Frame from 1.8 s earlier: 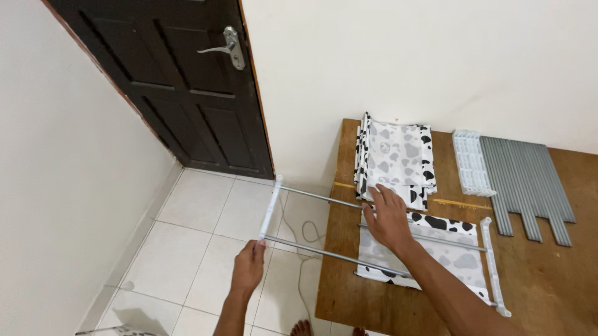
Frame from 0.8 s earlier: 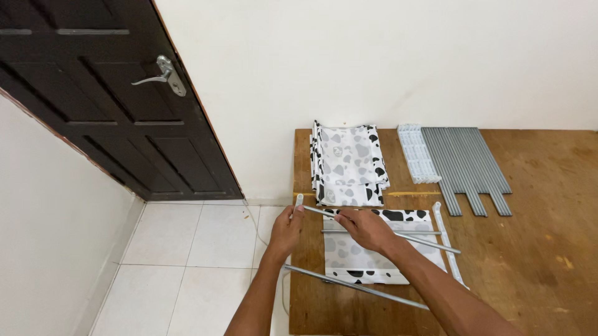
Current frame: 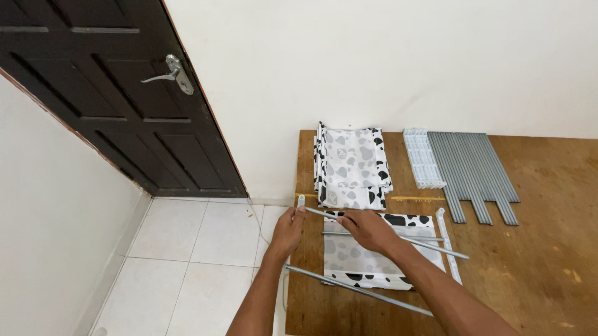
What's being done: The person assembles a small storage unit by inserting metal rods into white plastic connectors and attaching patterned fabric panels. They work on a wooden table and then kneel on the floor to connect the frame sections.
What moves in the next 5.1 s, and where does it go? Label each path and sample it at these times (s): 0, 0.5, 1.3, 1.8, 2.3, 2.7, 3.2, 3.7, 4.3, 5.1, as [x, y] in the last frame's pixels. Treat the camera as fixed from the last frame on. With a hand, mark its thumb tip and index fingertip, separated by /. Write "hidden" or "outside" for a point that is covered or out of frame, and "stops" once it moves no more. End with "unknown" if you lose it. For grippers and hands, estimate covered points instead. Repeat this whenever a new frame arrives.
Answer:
white plastic connector bar: [292, 240] [270, 248] [286, 235] [282, 235] [285, 227] [272, 216] [338, 259] [408, 269] [430, 240] [486, 233]
gray metal rod: [386, 232] [387, 236] [366, 260] [366, 261] [367, 265] [392, 283] [371, 280] [422, 263] [436, 226] [504, 211]
gray metal rod: [360, 290] [342, 273] [361, 259] [359, 263] [362, 263] [389, 289] [367, 282] [418, 264] [433, 229] [500, 212]
left hand: [303, 207]/[307, 219] [279, 207]/[284, 218] [296, 215]/[297, 229] [293, 215]/[289, 233] [296, 211]/[292, 232] [283, 202]/[285, 217] [351, 244]/[354, 258] [424, 259]/[424, 262] [443, 228]/[440, 229] [501, 223]/[497, 222]
right hand: [339, 220]/[351, 230] [345, 229]/[354, 238] [320, 257]/[322, 251] [317, 255]/[324, 259] [318, 254]/[328, 258] [342, 256]/[346, 267] [359, 235]/[360, 241] [422, 232]/[418, 242] [445, 284]/[437, 287] [513, 259]/[504, 265]

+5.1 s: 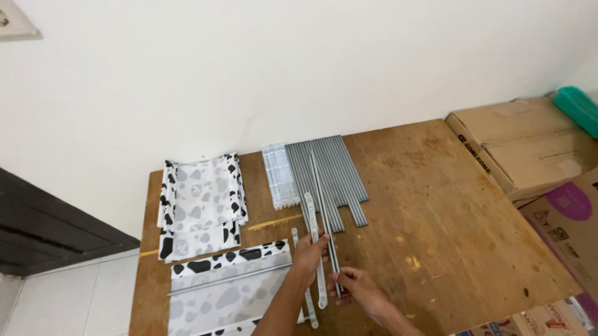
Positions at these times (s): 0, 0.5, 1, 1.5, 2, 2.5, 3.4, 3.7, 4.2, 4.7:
white plastic connector bar: [316, 249] [367, 236] [375, 229] [371, 228] [372, 227] [371, 227] [365, 231] [331, 232] [282, 243] [271, 231]
gray metal rod: [327, 222] [372, 202] [375, 195] [371, 193] [366, 179] stops
gray metal rod: [324, 224] [371, 204] [376, 195] [370, 192] [366, 179] [362, 177] stops
left hand: [326, 235]/[327, 233] [376, 224]/[375, 224] [383, 217]/[381, 217] [378, 217]/[381, 218] [378, 215]/[380, 216] [375, 214]/[380, 218] [369, 217]/[370, 221] [333, 218]/[336, 221] [278, 226]/[287, 234] [275, 240]/[281, 245]
right hand: [334, 274]/[331, 280] [385, 242]/[381, 247] [388, 229]/[385, 235] [381, 227]/[378, 233] [381, 218]/[379, 215] [375, 215]/[375, 205] [379, 214]/[383, 200] [349, 236]/[346, 228] [295, 290]/[293, 268] [272, 267]/[274, 260]

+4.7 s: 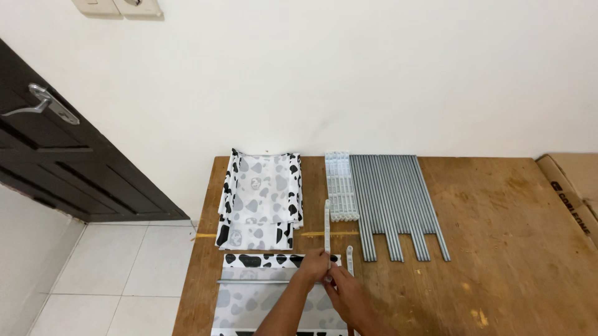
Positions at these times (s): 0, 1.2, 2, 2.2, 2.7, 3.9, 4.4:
white plastic connector bar: [327, 245] [328, 195] [327, 187] [328, 184] [327, 189] stops
white plastic connector bar: [350, 287] [350, 287] [350, 287] [350, 287] [355, 309] [349, 309] [350, 309]
gray metal rod: [281, 282] [281, 282] [281, 282] [281, 282] [281, 282] [265, 298] [261, 304]
left hand: [326, 253]/[331, 260] [323, 223]/[330, 230] [325, 208]/[330, 214] [324, 209]/[333, 217] [330, 280]/[330, 266] [338, 292]/[334, 290] [337, 292]/[335, 292]
right hand: [326, 284]/[328, 277] [337, 249]/[332, 226] [328, 235]/[328, 213] [337, 224]/[336, 210] [347, 281]/[355, 276] [342, 278]/[338, 283] [342, 278]/[337, 285]

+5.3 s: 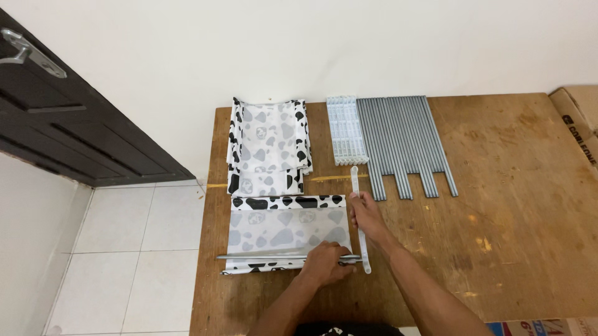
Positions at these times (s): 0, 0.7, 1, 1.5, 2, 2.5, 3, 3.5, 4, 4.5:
white plastic connector bar: [360, 220] [355, 205] [372, 199] [374, 190] [323, 159] [327, 130] [360, 152] [363, 168] [364, 163] [341, 174]
gray metal rod: [288, 257] [288, 249] [285, 252] [285, 252] [274, 268] [256, 275] [197, 246] [130, 262] [211, 267] [295, 283]
gray metal rod: hidden [294, 261] [309, 259] [316, 253] [318, 240] [314, 220] [305, 212] [304, 214] [299, 204] [282, 236]
cow-print fabric panel: [288, 233] [287, 233] [285, 234] [281, 241] [275, 263] [264, 263] [218, 236] [196, 220] [234, 232] [303, 249]
left hand: [352, 270]/[347, 258] [344, 259]/[347, 249] [343, 255]/[343, 248] [337, 251]/[340, 240] [328, 245]/[322, 238] [305, 252]/[301, 244] [253, 240]/[255, 234] [190, 247]/[195, 236] [256, 270]/[267, 257] [344, 310]/[343, 295]
right hand: [353, 195]/[351, 201] [360, 244]/[356, 235] [381, 232]/[377, 227] [381, 218]/[380, 218] [350, 178]/[344, 181] [350, 146]/[344, 149] [375, 174]/[369, 175] [375, 193]/[368, 193] [375, 184]/[367, 185] [355, 201]/[350, 201]

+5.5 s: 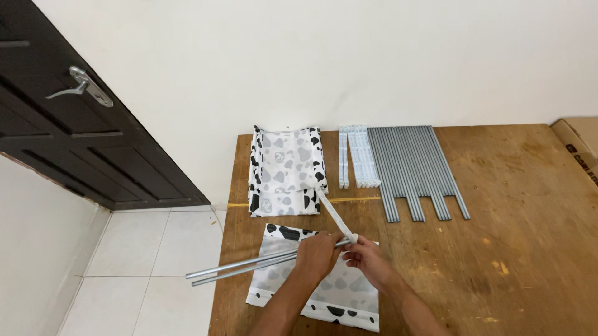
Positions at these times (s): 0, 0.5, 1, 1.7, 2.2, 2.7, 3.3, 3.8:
white plastic connector bar: [335, 215] [335, 212] [344, 191] [339, 184] [340, 174] [339, 165] stops
gray metal rod: [268, 263] [264, 247] [257, 249] [266, 244] [273, 243] [274, 240] [317, 224] [324, 208]
gray metal rod: [267, 259] [261, 240] [254, 240] [259, 239] [270, 241] [272, 239] [320, 222] [327, 207]
left hand: [340, 246]/[340, 241] [338, 237]/[331, 233] [332, 224]/[310, 234] [328, 218]/[311, 230] [327, 221]/[311, 231] [329, 219]/[314, 230] [328, 222]/[312, 233] [339, 186]/[335, 193]
right hand: [350, 245]/[343, 241] [348, 219]/[337, 232] [346, 207]/[339, 213] [342, 197]/[337, 203] [341, 195]/[346, 186] [344, 199]/[346, 192] [342, 192]/[343, 185] [317, 242]/[311, 236]

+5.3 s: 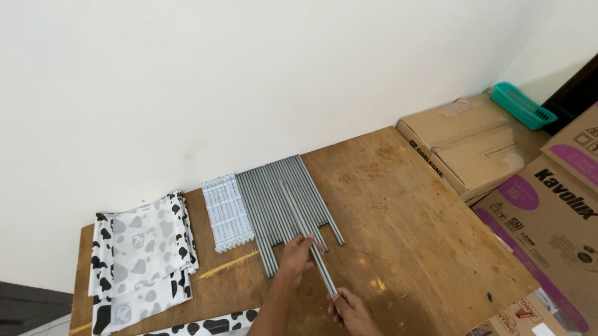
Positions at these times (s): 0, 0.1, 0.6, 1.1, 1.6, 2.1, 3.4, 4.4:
gray metal rod: [309, 241] [321, 236] [335, 214] [324, 199] [323, 200] [320, 202] [313, 201] [313, 201]
gray metal rod: [312, 240] [324, 235] [338, 213] [327, 197] [325, 198] [323, 202] [314, 200] [314, 200]
cow-print fabric panel: [201, 328] [201, 328] [201, 328] [201, 328] [201, 328] [201, 328] [207, 211] [143, 285]
left hand: [311, 237]/[315, 240] [330, 245]/[332, 248] [346, 267]/[341, 266] [328, 272]/[326, 273] [325, 280]/[324, 283] [324, 274]/[325, 277] [157, 231]/[137, 232] [70, 333]/[110, 322]
right hand: [334, 295]/[329, 300] [347, 285]/[342, 290] [359, 251]/[357, 255] [345, 233]/[346, 233] [339, 227]/[342, 225] [342, 229]/[338, 219] [252, 238]/[253, 208] [109, 326]/[129, 327]

